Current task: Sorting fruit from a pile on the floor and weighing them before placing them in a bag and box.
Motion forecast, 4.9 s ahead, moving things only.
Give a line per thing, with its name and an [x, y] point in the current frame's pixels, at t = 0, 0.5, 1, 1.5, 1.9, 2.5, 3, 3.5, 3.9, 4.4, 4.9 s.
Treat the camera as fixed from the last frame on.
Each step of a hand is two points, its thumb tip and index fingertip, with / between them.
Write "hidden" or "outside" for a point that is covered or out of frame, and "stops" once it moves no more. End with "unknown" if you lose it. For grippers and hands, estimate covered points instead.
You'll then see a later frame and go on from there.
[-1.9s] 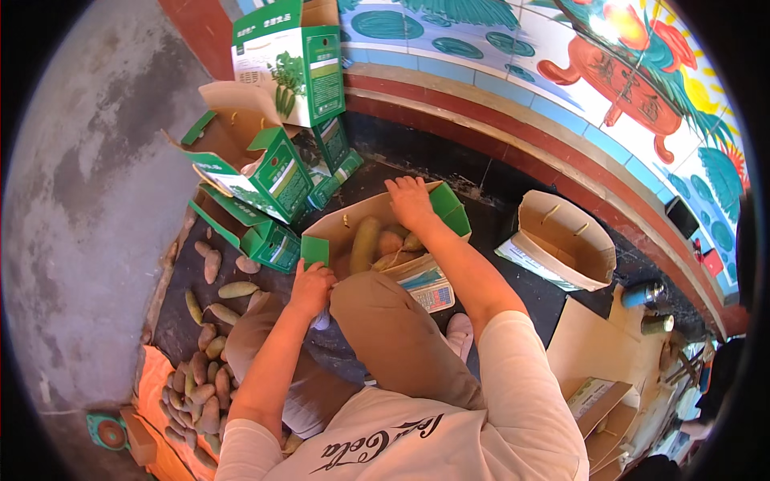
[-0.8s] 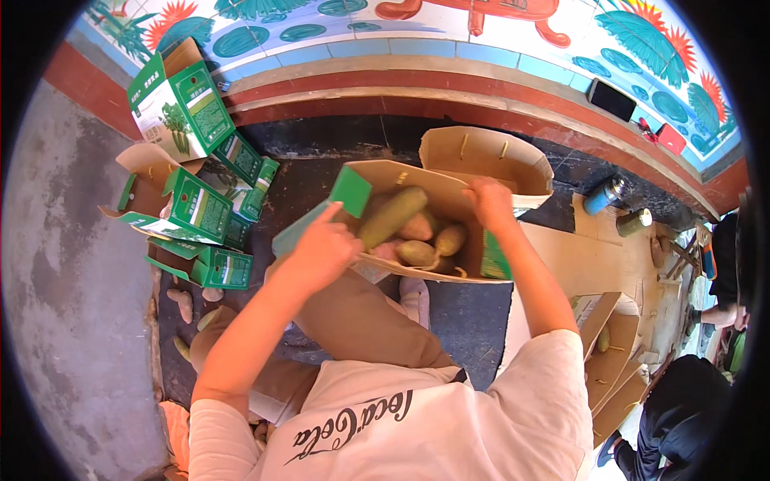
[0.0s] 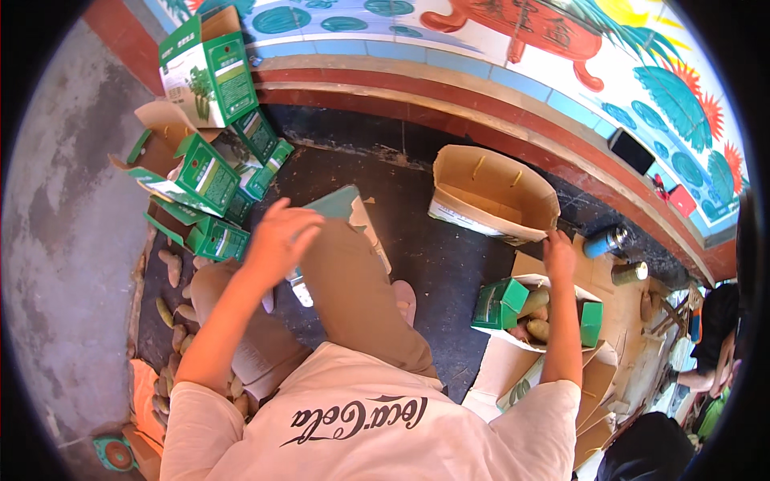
brown open carton with yellow handles: [494, 196] [494, 203] [466, 204] [330, 169] [305, 214] [291, 224] [297, 216] [294, 221] stops
long green radish: hidden hidden hidden [224, 385] [224, 385] [224, 385] [224, 385] [224, 385] [226, 379] [229, 381] [243, 387]
left hand: [315, 231]/[320, 222] [193, 266]/[192, 260] [193, 274]/[191, 270] [193, 280]/[191, 277] unknown
right hand: [550, 243]/[551, 233] [491, 233]/[495, 231] [479, 220]/[486, 218] [360, 187]/[363, 179] [327, 236]/[327, 229] [332, 217]/[333, 212] [367, 181]/[367, 177] [409, 157]/[411, 161] [431, 163]/[434, 167] [442, 170]/[444, 175] [422, 173]/[425, 176]

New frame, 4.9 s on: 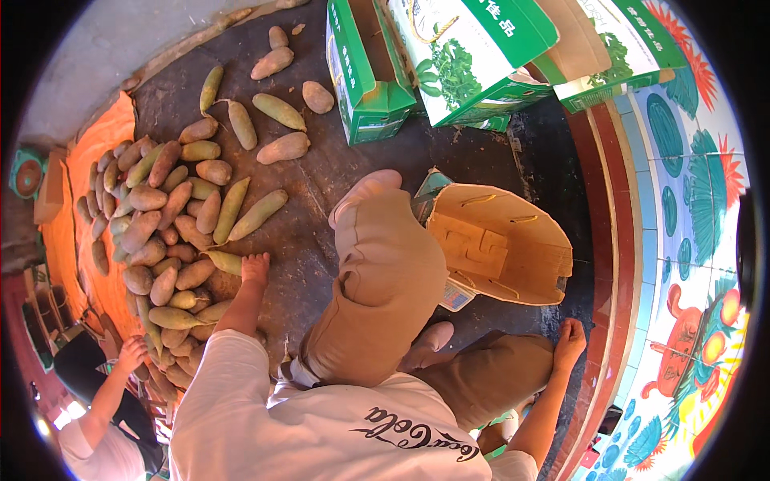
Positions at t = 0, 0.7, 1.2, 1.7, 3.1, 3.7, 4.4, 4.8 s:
brown open carton with yellow handles: [496, 244] [499, 244] [478, 224] [481, 227] [485, 231] [496, 234] [507, 246] [500, 244]
long green radish: [229, 262] [261, 256] [318, 171] [504, 247] [456, 256] stops
left hand: [263, 273]/[265, 259] [279, 257]/[262, 240] [238, 175]/[210, 155] [484, 229]/[481, 198] [310, 168]/[311, 160] [262, 308]/[257, 305] [272, 265]/[263, 253] [270, 236]/[252, 217]
right hand: [571, 322]/[569, 323] [519, 299]/[530, 290] [483, 280]/[488, 274] [482, 282]/[487, 276] [486, 285]/[494, 281] [496, 290]/[501, 281] [501, 298]/[508, 294] [501, 300]/[508, 295]

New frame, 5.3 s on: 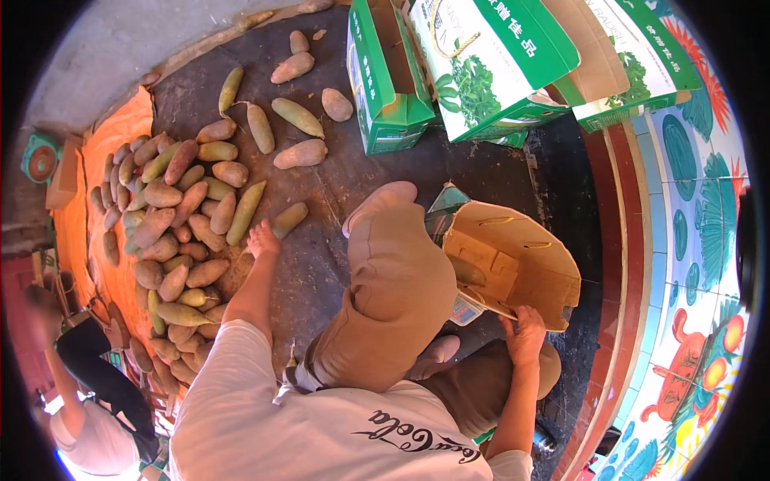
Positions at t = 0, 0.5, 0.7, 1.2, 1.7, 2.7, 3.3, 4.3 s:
long green radish: [284, 224] [307, 246] [304, 244] [302, 236] [286, 242] [439, 182] [508, 272] [467, 251]
left hand: [282, 243]/[268, 220] [300, 275]/[282, 260] [302, 272]/[282, 260] [289, 241]/[291, 257] [278, 248]/[275, 258] [351, 156]/[341, 211] [526, 274]/[510, 284] [295, 205]/[292, 203]

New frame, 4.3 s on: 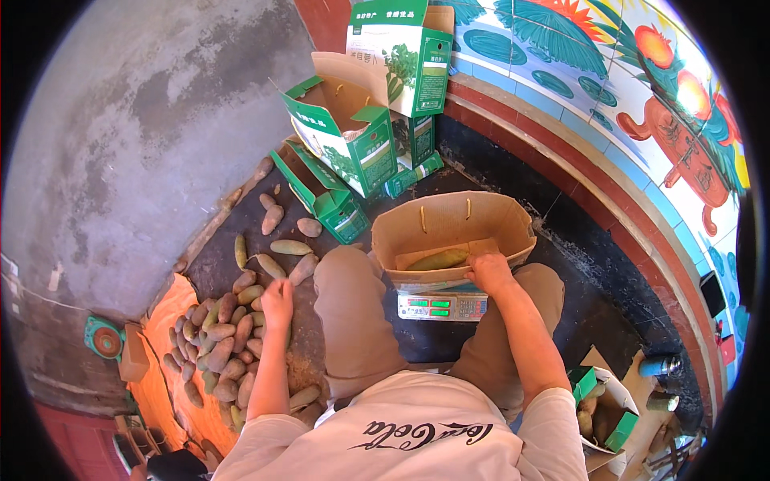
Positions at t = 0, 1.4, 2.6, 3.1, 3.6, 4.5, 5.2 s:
brownish-green radish: hidden hidden [328, 397] [320, 358] [267, 264] [426, 253] [439, 267]
left hand: [290, 284]/[291, 286] [328, 427]/[319, 415] [338, 405]/[326, 407] [329, 362]/[326, 365] [266, 282]/[261, 274] [432, 260]/[411, 242] [378, 256]/[379, 242]

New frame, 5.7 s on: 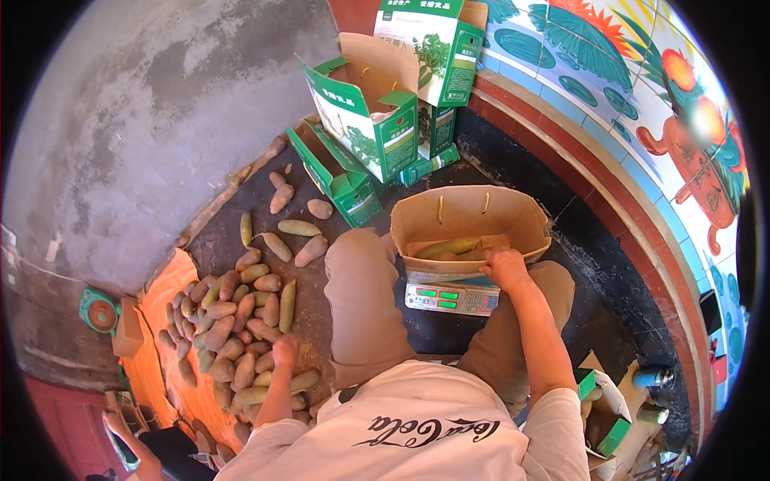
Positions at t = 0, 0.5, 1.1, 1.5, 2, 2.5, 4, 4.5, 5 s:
plump brown radish: hidden hidden hidden [324, 397] [278, 315] [367, 205] [469, 256] stops

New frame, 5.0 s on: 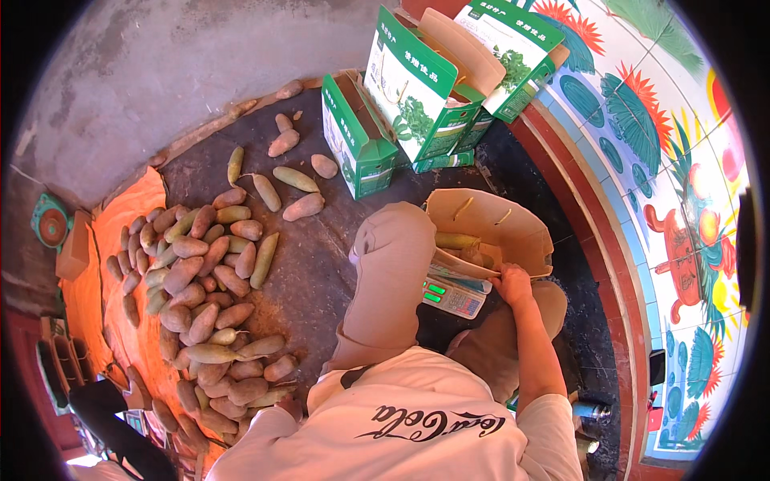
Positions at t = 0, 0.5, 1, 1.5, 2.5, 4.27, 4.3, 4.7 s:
large reddish-brown radish: hidden hidden hidden [295, 323] [283, 334] [443, 238] [444, 238] [466, 230]
right hand: [494, 281]/[501, 274] [495, 282]/[503, 275] [492, 281]/[499, 276] [486, 283]/[494, 277] [479, 281]/[486, 274] [473, 277]/[478, 271] stops

